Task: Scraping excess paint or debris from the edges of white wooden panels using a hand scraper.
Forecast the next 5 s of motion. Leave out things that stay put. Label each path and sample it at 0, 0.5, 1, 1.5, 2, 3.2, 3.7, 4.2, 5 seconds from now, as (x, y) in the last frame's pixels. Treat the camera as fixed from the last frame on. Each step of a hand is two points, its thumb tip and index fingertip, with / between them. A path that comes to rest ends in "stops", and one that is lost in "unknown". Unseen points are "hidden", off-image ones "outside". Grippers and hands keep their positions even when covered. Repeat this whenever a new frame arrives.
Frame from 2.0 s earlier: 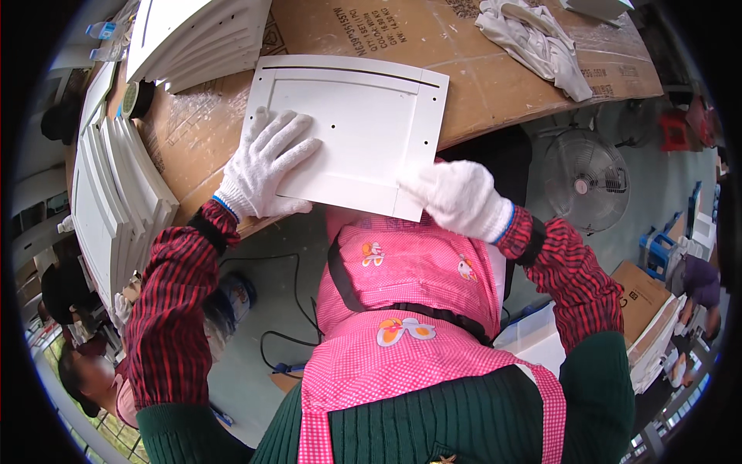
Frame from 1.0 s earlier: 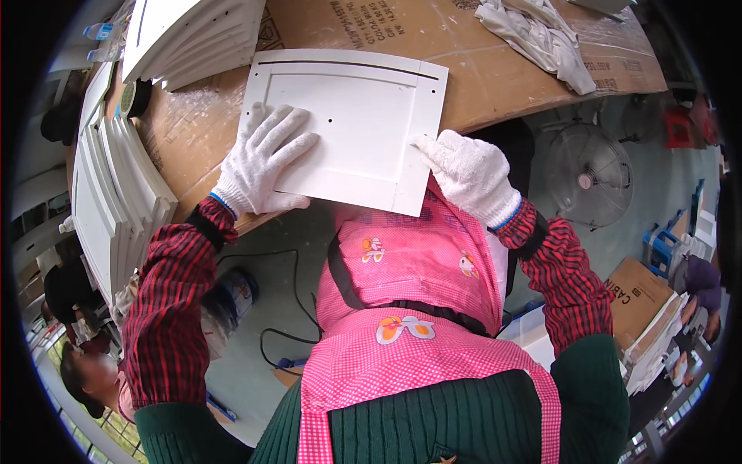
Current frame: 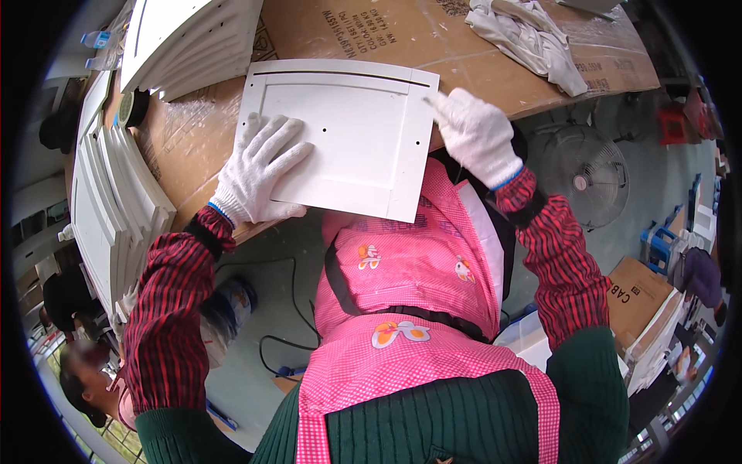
small metal scraper blade: (429, 102) (430, 90) (428, 93) (434, 89) (432, 78) (432, 79) (432, 81) (432, 76) (414, 160)
right hand: (436, 116)/(428, 106) (435, 102)/(432, 85) (434, 105)/(429, 88) (439, 97)/(435, 82) (436, 88)/(436, 75) (438, 88)/(435, 75) (438, 88)/(435, 75) (434, 88)/(430, 76) (427, 170)/(409, 151)

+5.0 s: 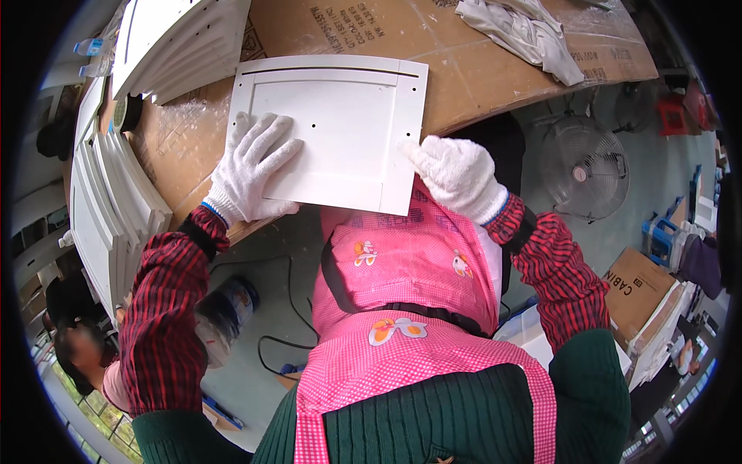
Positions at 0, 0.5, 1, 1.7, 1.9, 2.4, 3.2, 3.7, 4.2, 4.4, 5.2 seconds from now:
small metal scraper blade: (408, 154) (416, 114) (400, 153) (396, 183) (388, 210) (391, 209) (398, 183) (399, 184) (395, 190) (391, 209) (395, 187)
right hand: (422, 165)/(403, 145) (422, 131)/(414, 110) (413, 180)/(395, 161) (414, 201)/(396, 181) (407, 213)/(386, 194) (411, 217)/(389, 198) (408, 197)/(398, 176) (410, 199)/(397, 174) (406, 209)/(393, 184) (401, 216)/(392, 190) (407, 204)/(396, 180)

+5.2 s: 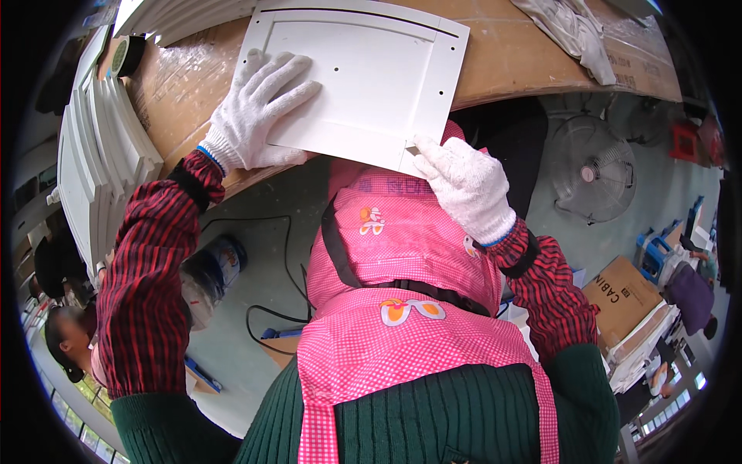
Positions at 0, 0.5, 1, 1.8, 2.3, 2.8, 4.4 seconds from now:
small metal scraper blade: (414, 150) (410, 164) (408, 163) (407, 168) (410, 162) (411, 157) (415, 167)
right hand: (424, 170)/(416, 142) (421, 175)/(412, 150) (416, 173)/(409, 150) (416, 178)/(408, 155) (423, 175)/(415, 153) (418, 175)/(412, 154) (428, 171)/(419, 150)

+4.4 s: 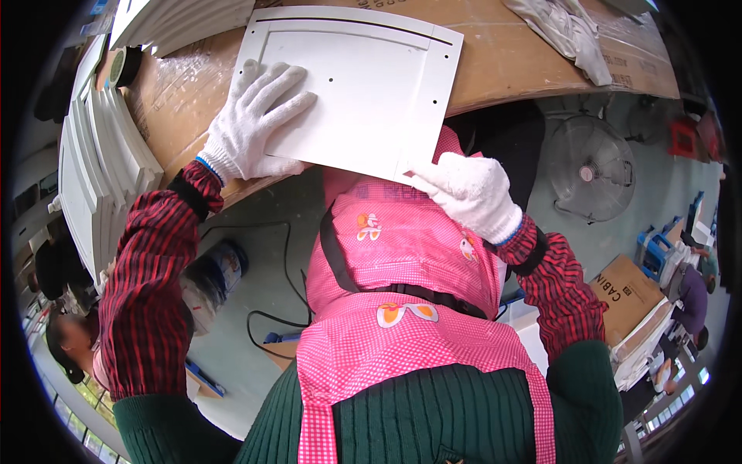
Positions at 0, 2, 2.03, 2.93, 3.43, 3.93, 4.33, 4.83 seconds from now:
white wooden cabinet panel: (332, 81) (383, 79) stops
small metal scraper blade: (409, 174) (478, 60) (474, 65) (401, 152) (430, 121) (515, 46) (502, 51) (379, 196)
left hand: (302, 164)/(310, 92) (319, 89)/(311, 50) (319, 90)/(310, 51) (320, 88)/(308, 54) (319, 89)/(309, 54) (314, 87)/(303, 53) (311, 89)/(302, 55) (319, 89)/(306, 56)
right hand: (423, 178)/(413, 157) (475, 76)/(480, 58) (470, 82)/(474, 64) (417, 155)/(412, 139) (440, 131)/(439, 119) (507, 51)/(508, 43) (501, 68)/(504, 58) (396, 191)/(389, 170)

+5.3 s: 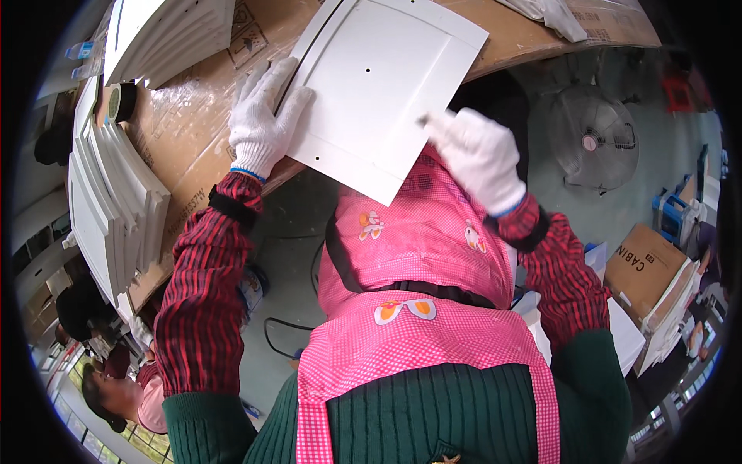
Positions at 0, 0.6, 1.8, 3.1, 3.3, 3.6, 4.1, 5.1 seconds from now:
white wooden cabinet panel: (369, 72) (372, 72) (370, 72) (371, 71) (371, 69) (374, 70) (346, 39) (334, 119)
small metal scraper blade: (423, 121) (419, 131) (421, 127) (387, 152) (403, 137) (396, 185) hidden hidden
left hand: (307, 92)/(290, 64) (310, 92)/(294, 64) (308, 92)/(291, 64) (308, 92)/(290, 65) (309, 91)/(292, 64) (314, 126)/(288, 70) (283, 171)/(280, 140) (244, 191)/(274, 178)
right hand: (435, 134)/(426, 116) (432, 133)/(429, 114) (431, 139)/(425, 117) (405, 168)/(398, 156) (419, 146)/(412, 130) (414, 184)/(408, 163) (484, 153)/(478, 143) (493, 145)/(480, 141)

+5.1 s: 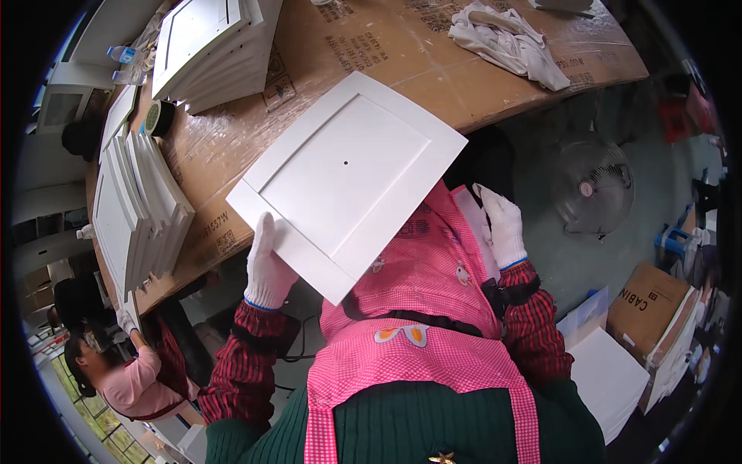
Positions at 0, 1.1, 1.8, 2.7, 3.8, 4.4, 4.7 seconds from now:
white wooden cabinet panel: (345, 166) hidden hidden (280, 215) (274, 216) stops
small metal scraper blade: hidden (331, 148) (346, 175) (371, 227) (347, 175) (369, 225) (398, 150)
right hand: (483, 191)/(473, 189) (334, 149)/(343, 149) (348, 181)/(360, 182) (375, 228)/(385, 228) (350, 180)/(367, 181) (377, 228)/(384, 224) (386, 162)/(386, 168)

